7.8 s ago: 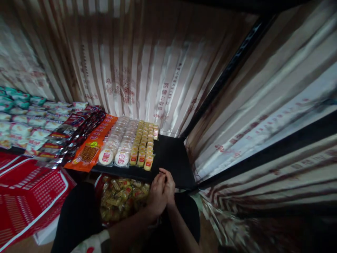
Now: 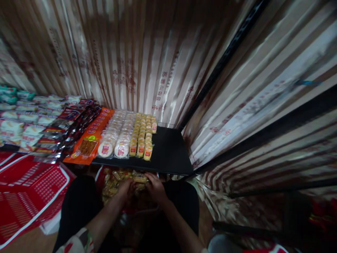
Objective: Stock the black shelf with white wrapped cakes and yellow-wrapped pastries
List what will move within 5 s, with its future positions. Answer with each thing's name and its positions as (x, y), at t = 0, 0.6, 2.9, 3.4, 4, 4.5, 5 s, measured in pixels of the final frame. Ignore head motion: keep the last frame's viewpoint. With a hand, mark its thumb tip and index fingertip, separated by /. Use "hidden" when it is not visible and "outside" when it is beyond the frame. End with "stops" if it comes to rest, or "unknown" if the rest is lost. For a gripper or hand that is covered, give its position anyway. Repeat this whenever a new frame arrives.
yellow-wrapped pastry: (140, 179) (143, 185) (155, 130) stops
left hand: (134, 180)/(133, 181) (139, 188)/(138, 183) unknown
right hand: (148, 184)/(144, 175) (148, 181)/(147, 178) (156, 133)/(155, 132) (153, 138)/(151, 136) (161, 159)/(159, 156) (149, 194)/(146, 191) (145, 193)/(144, 191)

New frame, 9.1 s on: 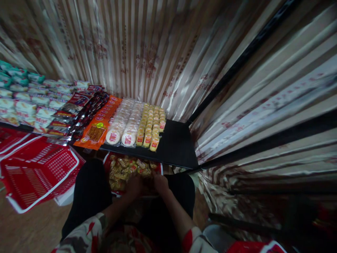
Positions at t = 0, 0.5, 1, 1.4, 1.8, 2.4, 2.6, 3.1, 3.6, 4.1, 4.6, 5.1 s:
yellow-wrapped pastry: hidden (158, 175) (163, 165) (170, 146) (164, 133) (162, 131) stops
yellow-wrapped pastry: hidden hidden hidden hidden hidden hidden hidden hidden hidden hidden (146, 179) (169, 161)
left hand: (140, 179)/(143, 180) (154, 178)/(156, 176) (161, 168)/(163, 164) (170, 160)/(169, 151) (169, 144)/(164, 139) (166, 139)/(162, 135) (166, 140)/(163, 136) (166, 156)/(167, 149) (132, 181)/(134, 178) unknown
right hand: (157, 178)/(153, 175) (161, 178)/(158, 172) (166, 168)/(166, 163) (173, 147)/(174, 144) (166, 134)/(167, 133) (165, 133)/(165, 130) (164, 135)/(164, 131) (167, 149)/(166, 144) (143, 182)/(140, 182) (144, 183)/(140, 181) (146, 182)/(143, 173) (168, 164)/(168, 160)

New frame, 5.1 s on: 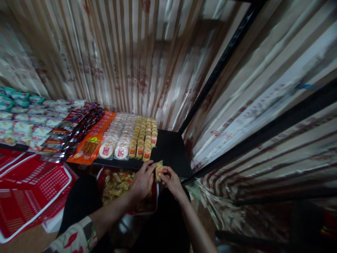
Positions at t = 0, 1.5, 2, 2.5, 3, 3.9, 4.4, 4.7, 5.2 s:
yellow-wrapped pastry: (159, 171) (154, 145) stops
yellow-wrapped pastry: hidden hidden hidden hidden hidden (145, 188) (152, 184) (160, 168) (156, 149)
left hand: (151, 174)/(157, 165) (159, 155)/(156, 150) (160, 154)/(159, 149) (145, 185)/(150, 183) (142, 207)/(143, 204) (140, 196)/(145, 192) (145, 184)/(157, 176) (150, 170)/(152, 162) (158, 163)/(157, 156)
right hand: (159, 173)/(160, 170) (157, 151)/(156, 148) (159, 153)/(156, 146) (151, 179)/(147, 178) (142, 209)/(138, 205) (150, 192)/(150, 180) (153, 187)/(150, 178) (160, 172)/(160, 167) (156, 153)/(156, 152)

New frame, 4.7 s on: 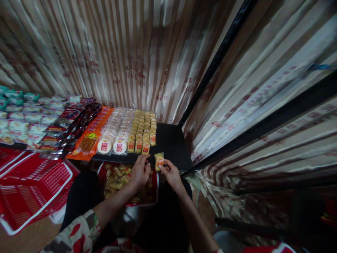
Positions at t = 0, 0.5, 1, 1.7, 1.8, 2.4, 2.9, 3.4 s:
yellow-wrapped pastry: (159, 162) (156, 143) (154, 142) stops
yellow-wrapped pastry: hidden hidden hidden hidden hidden hidden (144, 192) (150, 179)
left hand: (148, 164)/(151, 156) (157, 157)/(156, 150) (157, 155)/(154, 148) (147, 174)/(152, 174) (145, 185)/(148, 188) (136, 214)/(142, 205) (137, 203)/(139, 194) (148, 184)/(149, 181)
right hand: (159, 166)/(159, 161) (155, 147)/(156, 146) (155, 146)/(155, 141) (157, 157)/(156, 155) (151, 168)/(149, 168) (150, 195)/(148, 195) (149, 187)/(147, 188) (154, 174)/(154, 170)

